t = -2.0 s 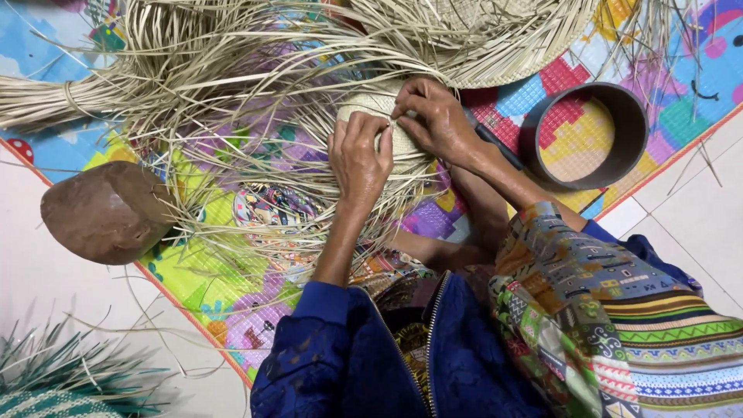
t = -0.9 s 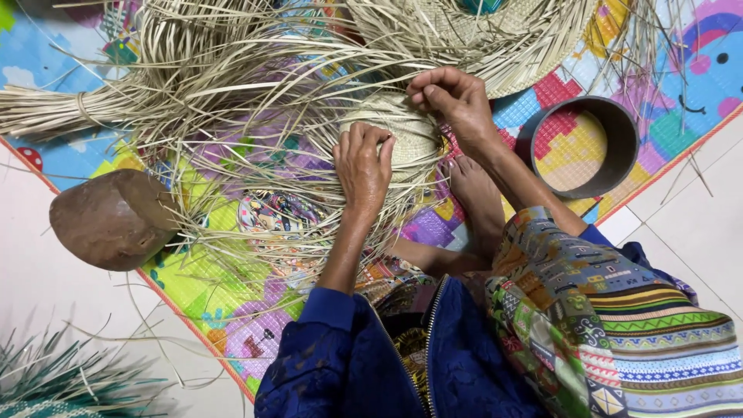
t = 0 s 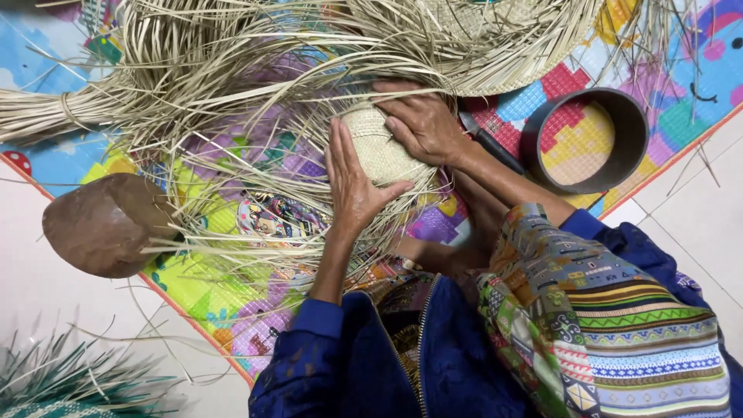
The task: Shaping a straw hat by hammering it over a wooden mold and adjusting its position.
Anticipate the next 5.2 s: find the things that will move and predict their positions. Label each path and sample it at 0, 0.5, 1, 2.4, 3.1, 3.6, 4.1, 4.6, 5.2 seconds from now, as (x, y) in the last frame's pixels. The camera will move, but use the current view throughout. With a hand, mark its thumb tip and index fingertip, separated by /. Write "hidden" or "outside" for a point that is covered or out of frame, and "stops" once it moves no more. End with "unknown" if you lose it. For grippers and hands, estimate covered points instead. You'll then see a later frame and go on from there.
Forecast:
unfinished woven straw hat crown with loose strands: (381, 145) (382, 147) (383, 142) (383, 131) (379, 132) (380, 134) (386, 145) (398, 143) (398, 143)
upturned brimmed straw hat: (488, 33) (488, 33) (488, 33) (488, 33) (488, 33) (488, 33) (488, 33) (488, 33) outside
left hand: (416, 182)/(342, 120) (416, 182)/(345, 124) (407, 180)/(339, 124) (391, 134)/(340, 100) (392, 141)/(341, 110) (414, 175)/(347, 117) (417, 182)/(353, 124) stops
right hand: (391, 119)/(377, 102) (398, 116)/(377, 98) (387, 131)/(368, 93) (402, 130)/(368, 84) (396, 125)/(370, 100) (396, 121)/(375, 94) (400, 125)/(381, 109) (481, 51)/(472, 29) outside

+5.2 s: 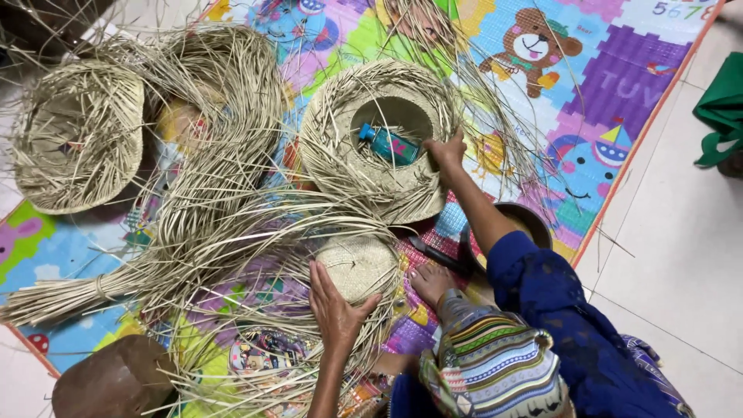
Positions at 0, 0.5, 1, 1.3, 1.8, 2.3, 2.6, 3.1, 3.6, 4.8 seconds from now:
unfinished woven straw hat crown with loose strands: (355, 269) (359, 278) (352, 269) (351, 265) (342, 260) (323, 267) (330, 266) (334, 264) (329, 268) (355, 262)
upturned brimmed straw hat: (381, 139) (412, 87) (369, 155) stops
left hand: (383, 296)/(316, 265) (387, 304)/(320, 271) (381, 296)/(313, 260) (369, 312)/(312, 269) (241, 345)/(224, 295) (309, 360)/(299, 293) (342, 289)/(306, 262) (400, 352)/(376, 324) (304, 295)/(298, 273) (347, 269)/(345, 263)
right hand: (425, 147)/(460, 124) (430, 109)/(455, 117) (400, 197)/(422, 171) (335, 244)/(349, 179) (385, 196)/(399, 178) (369, 188)/(370, 169) (339, 246)/(325, 238) (363, 220)/(351, 215) (339, 255)/(324, 245) (420, 242)/(412, 231)

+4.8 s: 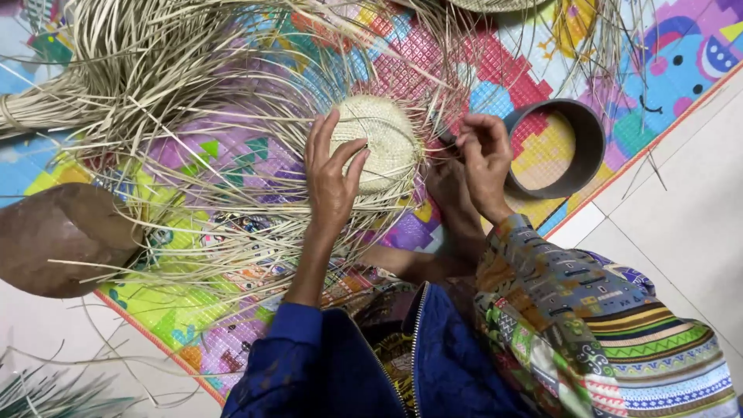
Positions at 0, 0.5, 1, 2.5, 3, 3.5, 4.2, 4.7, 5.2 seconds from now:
unfinished woven straw hat crown with loose strands: (371, 144) (368, 143) (367, 144) (353, 157) (298, 292) outside stops
black-handled knife: (447, 137) (447, 137) (447, 137) hidden (433, 119) (431, 117) (348, 138) (355, 105) (345, 138)
left hand: (365, 152)/(364, 144) (338, 142)/(311, 119) (337, 135)/(313, 112) (308, 139)/(247, 100) unknown
right hand: (463, 138)/(459, 122) (409, 167)/(421, 166) (416, 150)/(426, 158) (451, 171)/(408, 143) (433, 135)/(435, 107) (429, 134)/(420, 100) (378, 155)/(355, 136) (380, 144)/(364, 116) (377, 160)/(348, 137)

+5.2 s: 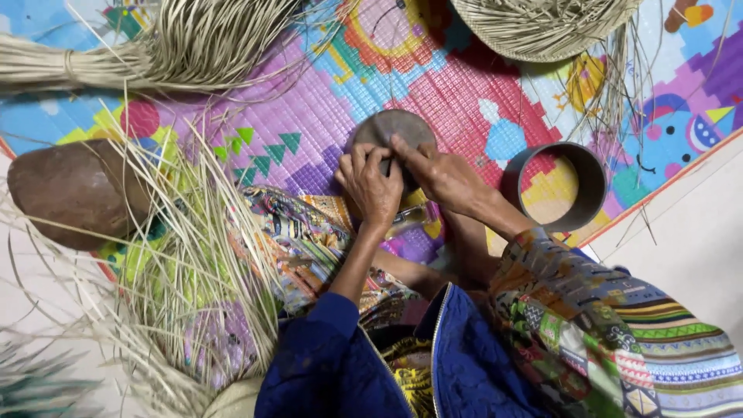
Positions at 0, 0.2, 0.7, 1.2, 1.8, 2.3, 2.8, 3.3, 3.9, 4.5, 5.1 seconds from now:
black-handled knife: (395, 139) (417, 103) (403, 144) (431, 86) (399, 137) (432, 105) (396, 142) (413, 126) (425, 118) (445, 160) (402, 118)
right hand: (414, 167)/(395, 141) (421, 149)/(412, 119) (416, 162)/(397, 135) (432, 137)/(425, 105) (422, 161)/(407, 135) (428, 158)/(416, 129) (417, 162)/(398, 133) (423, 164)/(398, 136) (413, 157)/(407, 153) (438, 148)/(442, 113) (420, 150)/(410, 125)

